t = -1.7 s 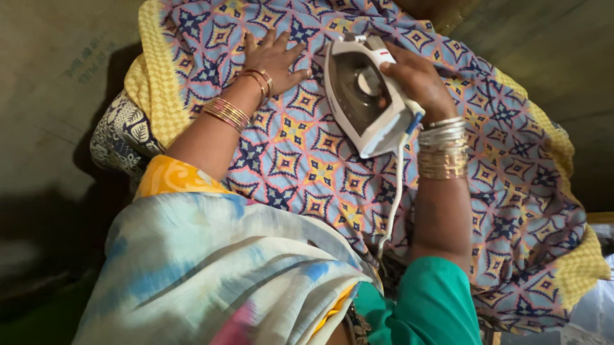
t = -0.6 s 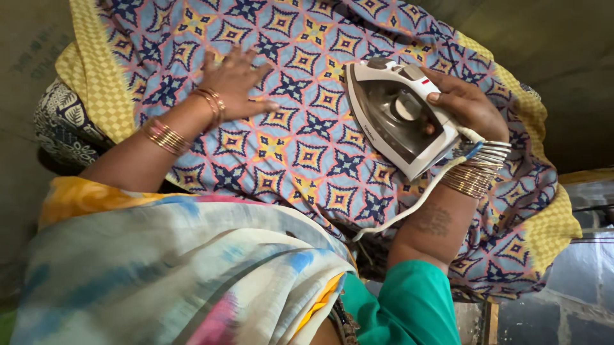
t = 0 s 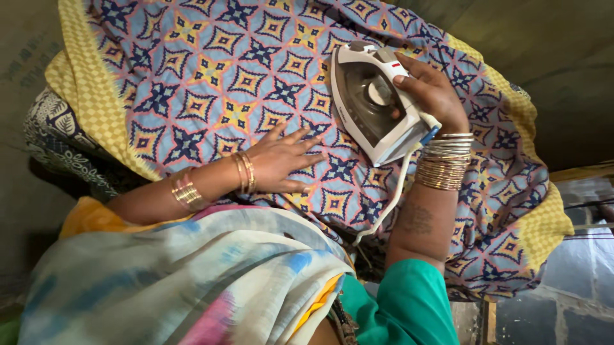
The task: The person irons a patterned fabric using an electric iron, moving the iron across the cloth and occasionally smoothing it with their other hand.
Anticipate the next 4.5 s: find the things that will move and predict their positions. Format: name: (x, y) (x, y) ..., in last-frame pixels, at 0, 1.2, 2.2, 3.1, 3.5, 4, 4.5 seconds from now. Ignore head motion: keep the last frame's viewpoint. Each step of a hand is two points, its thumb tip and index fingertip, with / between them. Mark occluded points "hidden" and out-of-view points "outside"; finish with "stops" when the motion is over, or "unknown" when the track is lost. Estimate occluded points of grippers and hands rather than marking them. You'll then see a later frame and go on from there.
white and grey electric iron: (380, 103) (364, 98) (344, 83) (345, 99) (318, 58) (337, 99) (329, 84)
left hand: (305, 192)/(323, 156) (281, 61)/(280, 38) (282, 61)/(281, 36) (282, 61)/(281, 36) (279, 57)/(280, 31) (280, 52)/(280, 25) (341, 49)/(342, 36)
right hand: (398, 80)/(392, 59) (381, 75)/(377, 55) (360, 54)/(355, 35) (360, 73)/(354, 54) (328, 18)/(323, 10) (349, 68)/(347, 54) (367, 45)/(370, 33)

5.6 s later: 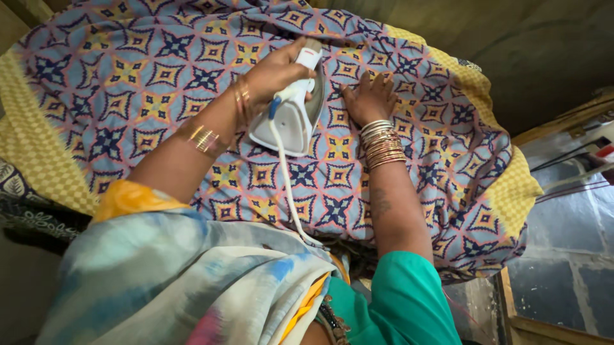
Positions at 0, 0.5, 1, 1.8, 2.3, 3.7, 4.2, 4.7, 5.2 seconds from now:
white and grey electric iron: (294, 101) (268, 120) (265, 118) (291, 124) (325, 96) (334, 112) (358, 93) (337, 116) (368, 97)
left hand: (311, 73)/(314, 45) (282, 95)/(291, 66) (281, 93)/(291, 71) (314, 102)/(325, 83) (346, 69)/(350, 41) (359, 92)/(369, 79) (386, 68)/(391, 56) (363, 95)/(373, 78) (398, 74)/(405, 62)
right hand: (342, 87)/(368, 71) (349, 86)/(372, 70) (312, 119)/(330, 81) (346, 92)/(354, 71) (364, 90)/(369, 76) (406, 87)/(412, 75) (403, 90)/(404, 78) (407, 91)/(405, 83) (412, 96)/(408, 83)

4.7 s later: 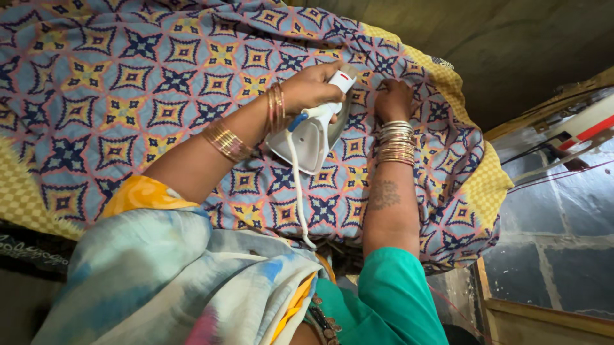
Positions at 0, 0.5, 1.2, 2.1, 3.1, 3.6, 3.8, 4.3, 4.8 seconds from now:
white and grey electric iron: (317, 119) (347, 99) (342, 115) (291, 103) (244, 110) (262, 74) (242, 88) (212, 90) (203, 88)
left hand: (341, 98)/(351, 80) (375, 75)/(381, 63) (371, 95)/(379, 84) (314, 80)/(319, 53) (260, 83)/(260, 51) (277, 45)/(280, 26) (255, 60)/(258, 36) (224, 60)/(231, 41) (211, 56)/(217, 37)
right hand: (384, 90)/(382, 83) (389, 95)/(385, 82) (398, 88)/(400, 78) (339, 93)/(345, 73) (328, 93)/(336, 71) stops

